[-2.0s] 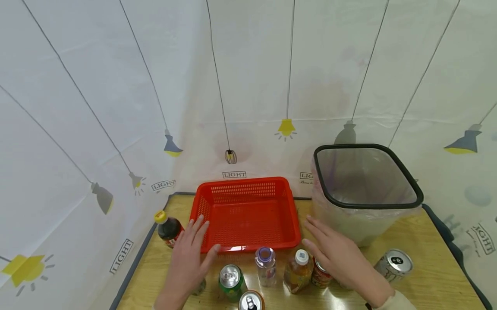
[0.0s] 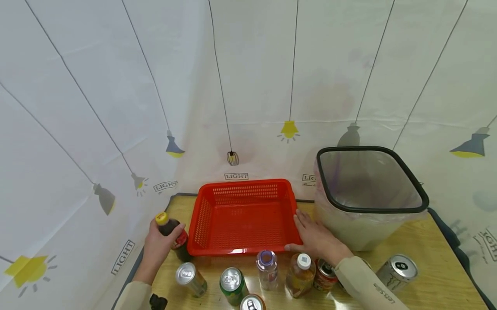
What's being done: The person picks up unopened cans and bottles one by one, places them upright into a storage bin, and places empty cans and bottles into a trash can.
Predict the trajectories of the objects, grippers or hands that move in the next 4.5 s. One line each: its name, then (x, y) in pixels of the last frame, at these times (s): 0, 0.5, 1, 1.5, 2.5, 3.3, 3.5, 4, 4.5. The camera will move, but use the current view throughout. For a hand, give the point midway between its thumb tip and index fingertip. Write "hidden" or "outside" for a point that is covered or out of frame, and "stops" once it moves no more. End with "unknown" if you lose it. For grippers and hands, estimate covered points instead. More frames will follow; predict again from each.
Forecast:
cola bottle with yellow cap: (175, 236) (175, 236) (164, 235) (162, 221) (211, 194) (217, 195) stops
left hand: (176, 217) (179, 221) (168, 218) (162, 204) (213, 180) (220, 180) (220, 179) (221, 180) (216, 181)

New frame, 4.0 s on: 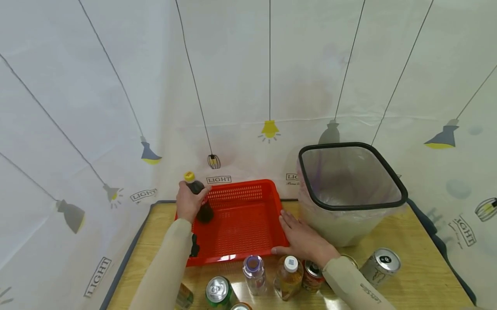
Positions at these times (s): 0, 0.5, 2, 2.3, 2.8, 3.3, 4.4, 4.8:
slim silver can: (185, 297) (185, 297) (185, 297) (185, 297) (185, 297) (185, 297) (174, 295) (170, 293)
left hand: (203, 184) (197, 186) (166, 216) (154, 233) (157, 253) (170, 267) (184, 273) (180, 271)

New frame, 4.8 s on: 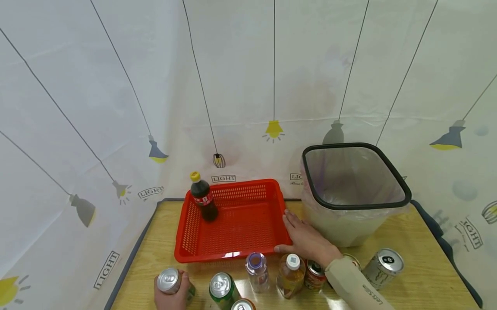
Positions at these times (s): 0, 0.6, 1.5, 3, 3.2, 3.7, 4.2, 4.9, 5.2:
slim silver can: (175, 285) (168, 281) (179, 235) (200, 218) stops
left hand: (185, 267) (180, 262) (193, 221) (205, 207) (204, 208) stops

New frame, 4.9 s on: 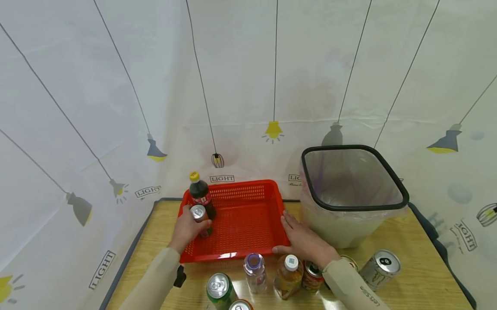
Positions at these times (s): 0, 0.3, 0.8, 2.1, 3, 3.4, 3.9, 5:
green soda can: (222, 292) (222, 292) (222, 292) (222, 292) (222, 292) (222, 291) (221, 289) (218, 283)
left hand: (204, 211) (203, 212) (197, 213) (202, 253) (219, 269) (221, 272) (230, 276) (229, 271)

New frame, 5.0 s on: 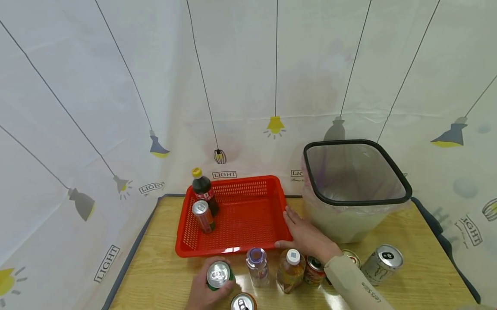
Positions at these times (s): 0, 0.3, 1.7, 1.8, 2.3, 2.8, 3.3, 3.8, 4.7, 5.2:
green soda can: (221, 277) (211, 274) (195, 229) (195, 229) (198, 231) (204, 231) (203, 234) stops
left hand: (231, 266) (222, 261) (201, 214) (202, 214) (205, 218) (209, 222) stops

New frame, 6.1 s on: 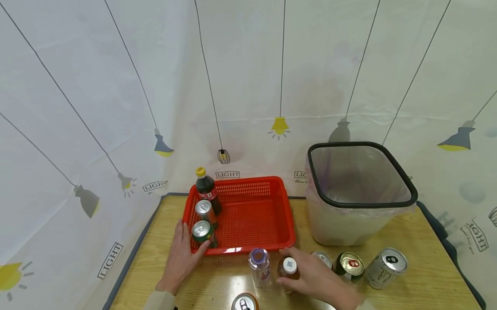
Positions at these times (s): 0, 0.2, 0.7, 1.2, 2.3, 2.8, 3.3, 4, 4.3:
amber drink bottle with white cap: (288, 274) (286, 275) (287, 276) (295, 256) (252, 205) (255, 211) (261, 215) stops
right hand: (277, 262) (276, 263) (277, 261) (286, 238) (244, 192) (249, 199) (256, 201) stops

